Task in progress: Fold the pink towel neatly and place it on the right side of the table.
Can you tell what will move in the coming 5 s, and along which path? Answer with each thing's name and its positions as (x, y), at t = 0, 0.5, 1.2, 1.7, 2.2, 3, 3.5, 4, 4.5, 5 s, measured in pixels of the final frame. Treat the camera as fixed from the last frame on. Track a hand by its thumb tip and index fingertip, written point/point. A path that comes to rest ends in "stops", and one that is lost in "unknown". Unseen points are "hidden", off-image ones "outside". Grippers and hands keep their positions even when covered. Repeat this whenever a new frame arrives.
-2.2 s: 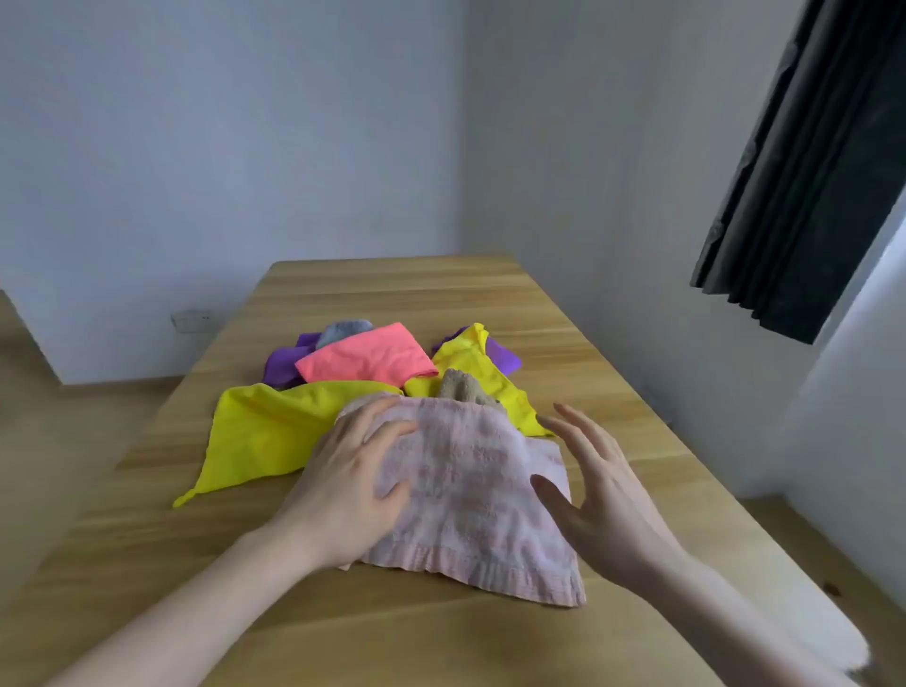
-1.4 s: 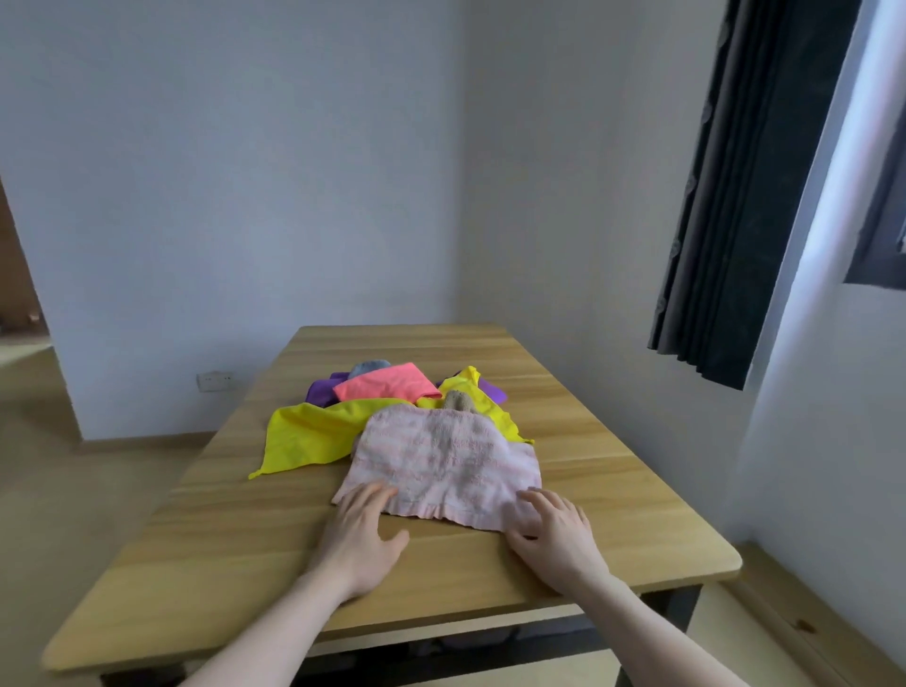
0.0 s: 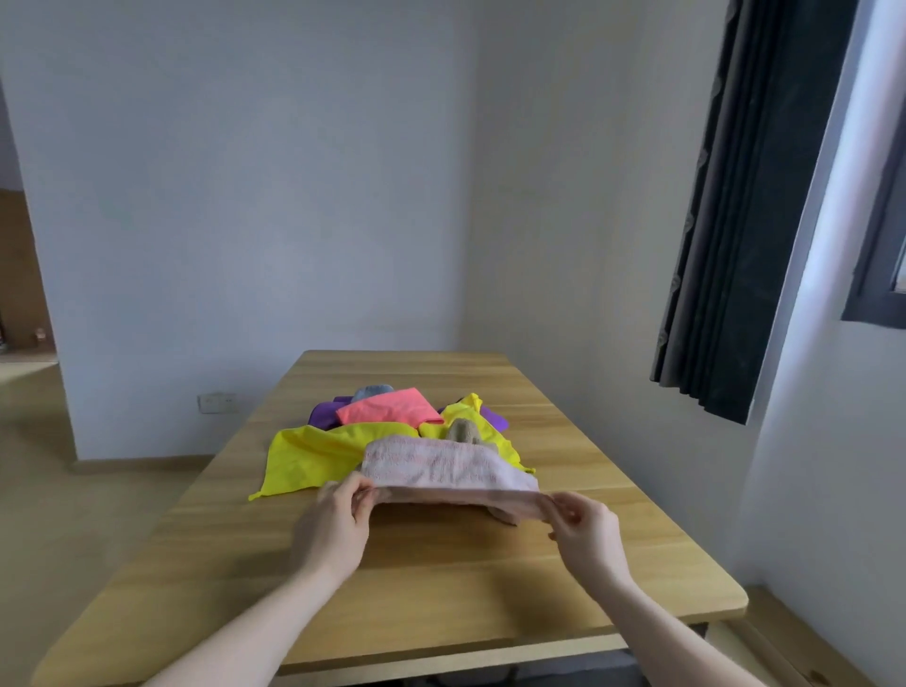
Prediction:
pink striped towel: (450, 472) (470, 382) (518, 438) (508, 304) (515, 364) (490, 564) (486, 523) (482, 523) (475, 531) (474, 530)
left hand: (373, 486)/(372, 489) (384, 290)/(394, 280) (417, 234)/(394, 253) (420, 158)/(414, 174) (444, 292)/(400, 308) (389, 552)/(373, 557) (406, 460)/(387, 472) (406, 457)/(395, 473) (403, 465)/(400, 471) (403, 474)/(395, 474)
right hand: (540, 495)/(534, 505) (609, 293)/(595, 312) (657, 231)/(646, 259) (653, 165)/(637, 184) (664, 316)/(672, 344) (616, 544)/(604, 557) (588, 472)/(583, 471) (570, 480)/(563, 476) (559, 489)/(566, 476) (556, 493)/(555, 497)

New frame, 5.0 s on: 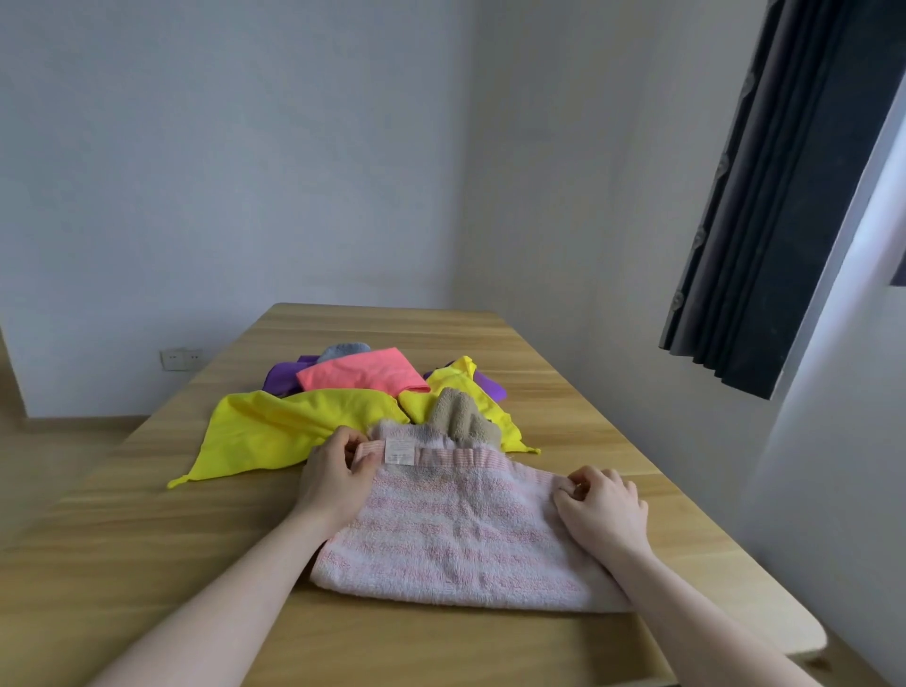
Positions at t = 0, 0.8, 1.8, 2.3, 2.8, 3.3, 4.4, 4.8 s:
pink striped towel: (464, 527) (471, 528) (491, 567) (540, 609) (491, 584) (561, 600) (480, 623) (486, 614)
left hand: (377, 456)/(366, 456) (385, 457)/(370, 457) (320, 527)/(341, 534) (431, 580)/(449, 567) (535, 635)/(535, 565) (467, 551)/(471, 524) (398, 545)/(412, 558) (431, 563)/(411, 566)
right hand: (569, 484)/(566, 488) (568, 471)/(579, 498) (643, 567)/(631, 568) (649, 611)/(645, 618) (614, 589)/(620, 557) (673, 555)/(670, 552) (429, 559)/(443, 548) (521, 534)/(516, 523)

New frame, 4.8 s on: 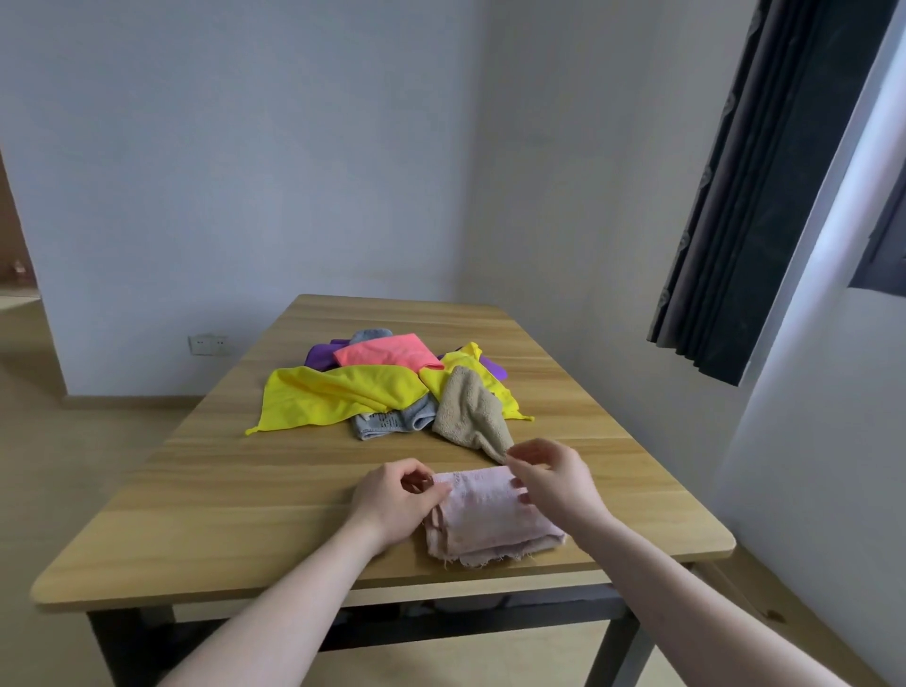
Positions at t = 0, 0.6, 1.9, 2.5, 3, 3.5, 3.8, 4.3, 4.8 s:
pink striped towel: (488, 516) (486, 521) (471, 508) (456, 513) (452, 512) (549, 465) (624, 469) (643, 482) (622, 485)
left hand: (449, 482)/(434, 486) (454, 493)/(434, 487) (458, 491)/(432, 488) (444, 464)/(424, 501) (444, 479)/(432, 484) stops
right hand: (514, 461)/(511, 455) (518, 508)/(524, 494) (487, 491)/(470, 472) (473, 533)/(445, 516) (443, 555)/(441, 497) (571, 495)/(561, 458) (613, 486)/(621, 474) (666, 461)/(676, 464) (649, 504)/(666, 472)

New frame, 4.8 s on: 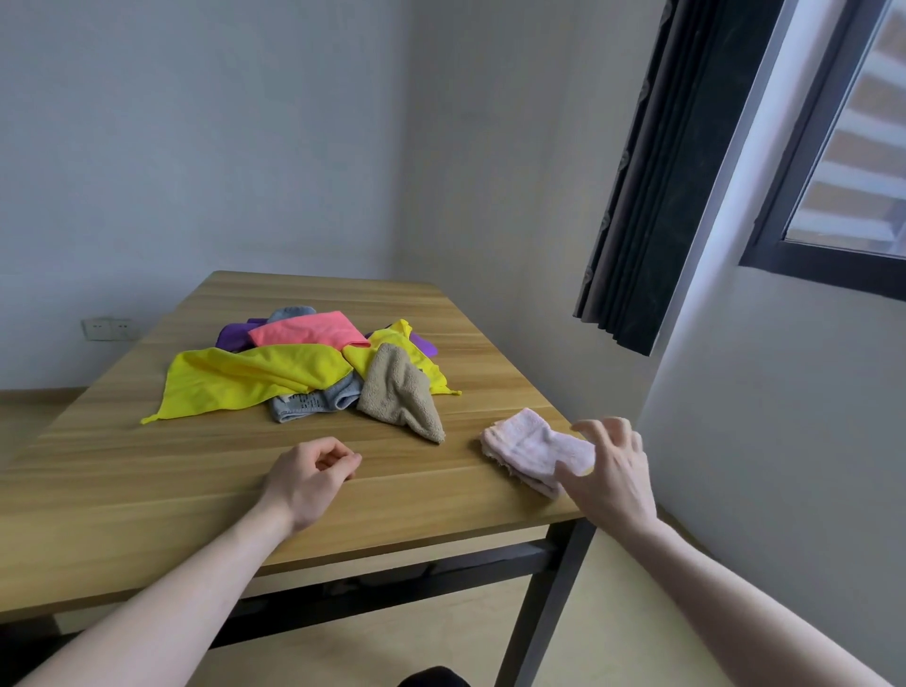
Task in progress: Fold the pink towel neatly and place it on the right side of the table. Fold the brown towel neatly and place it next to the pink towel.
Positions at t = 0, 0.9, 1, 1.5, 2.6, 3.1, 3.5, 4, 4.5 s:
pink striped towel: (538, 450) (567, 447) stops
brown towel: (399, 392) (399, 392) (399, 392) (408, 388) (378, 428) (373, 508) (373, 507) (358, 510) (366, 510)
left hand: (360, 454)/(357, 471) (363, 464)/(363, 470) (366, 464)/(365, 468) (392, 408)/(394, 400) (402, 400)/(415, 377) (338, 473)/(348, 447) (343, 461)/(334, 459) (338, 450)/(348, 439) (351, 473)/(358, 449)
right hand: (560, 466)/(576, 436) (464, 464)/(464, 428) (452, 469)/(451, 436) (446, 463)/(452, 436) (458, 453)/(465, 430) (458, 444)/(451, 444) (443, 472)/(443, 476) (415, 470)/(410, 467) (419, 477)/(429, 453)

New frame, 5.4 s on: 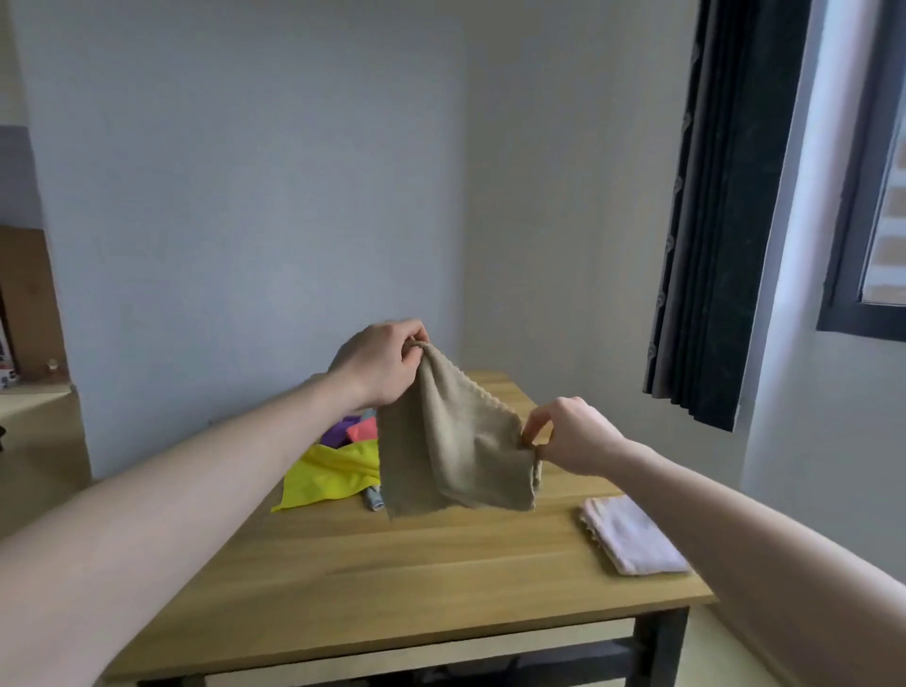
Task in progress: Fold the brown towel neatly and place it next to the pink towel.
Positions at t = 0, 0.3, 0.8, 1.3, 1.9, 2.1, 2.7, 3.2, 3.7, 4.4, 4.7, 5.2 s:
brown towel: (453, 439) (436, 436) (465, 480) (457, 422) (467, 601) (464, 586) (448, 567) (448, 567) (444, 570) (406, 566) (397, 578) (387, 576)
left hand: (417, 345)/(423, 349) (453, 322)/(458, 322) (418, 346)/(418, 347) (404, 363)/(393, 362) (380, 607)/(377, 601) (379, 550)/(379, 548) (380, 526)/(372, 507) (377, 560)/(374, 534) (376, 563)/(372, 536) (348, 555)/(364, 536) (343, 554)/(364, 553) (338, 559)/(363, 567)
right hand: (543, 449)/(525, 445) (495, 417)/(505, 377) (525, 407)/(520, 407) (565, 391)/(547, 392) (563, 567)/(552, 574) (564, 523)/(543, 525) (521, 511)/(528, 489) (519, 550)/(536, 523) (523, 560)/(526, 537) (435, 494)/(437, 495) (393, 521)/(383, 517) (379, 576)/(407, 575)

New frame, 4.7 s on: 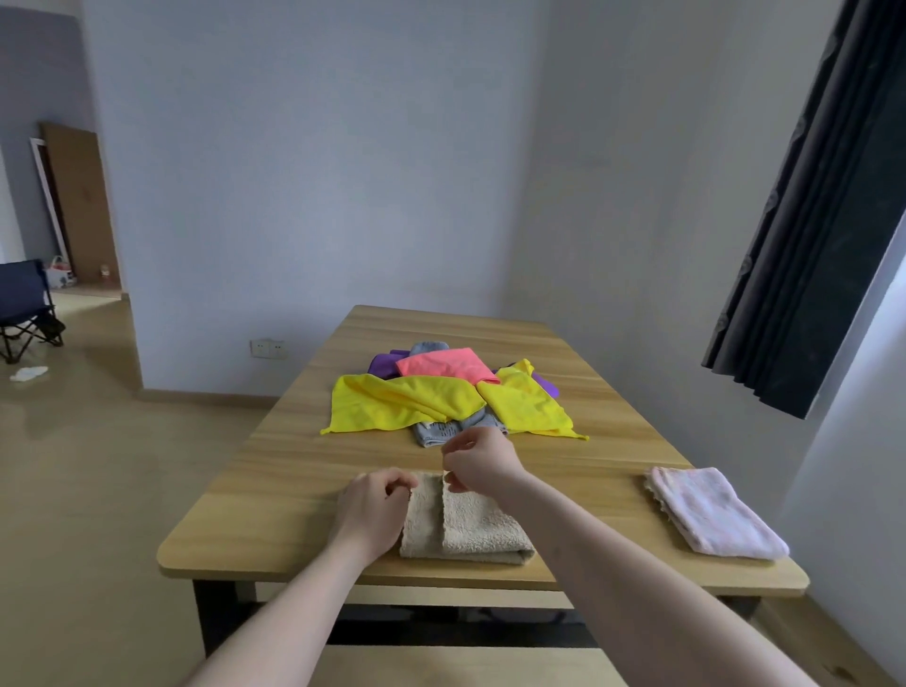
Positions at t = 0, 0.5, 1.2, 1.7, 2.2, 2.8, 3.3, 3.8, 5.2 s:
brown towel: (462, 521) (450, 518) (448, 518) (445, 520) (459, 516) (448, 514) (437, 513) (440, 515) (604, 499)
left hand: (400, 487)/(421, 489) (395, 492)/(420, 503) (396, 489)/(420, 499) (401, 476)/(412, 493) (426, 495)/(409, 483) (428, 500)/(425, 499) (421, 479)/(414, 496) (421, 489)/(410, 490) (414, 499)/(416, 498)
right hand: (457, 462)/(446, 456) (438, 516)/(466, 519) (455, 504)/(466, 510) (428, 499)/(430, 502) (483, 506)/(504, 511) (453, 476)/(458, 459) (444, 511)/(439, 465) (431, 525)/(439, 479) (603, 522)/(599, 485)

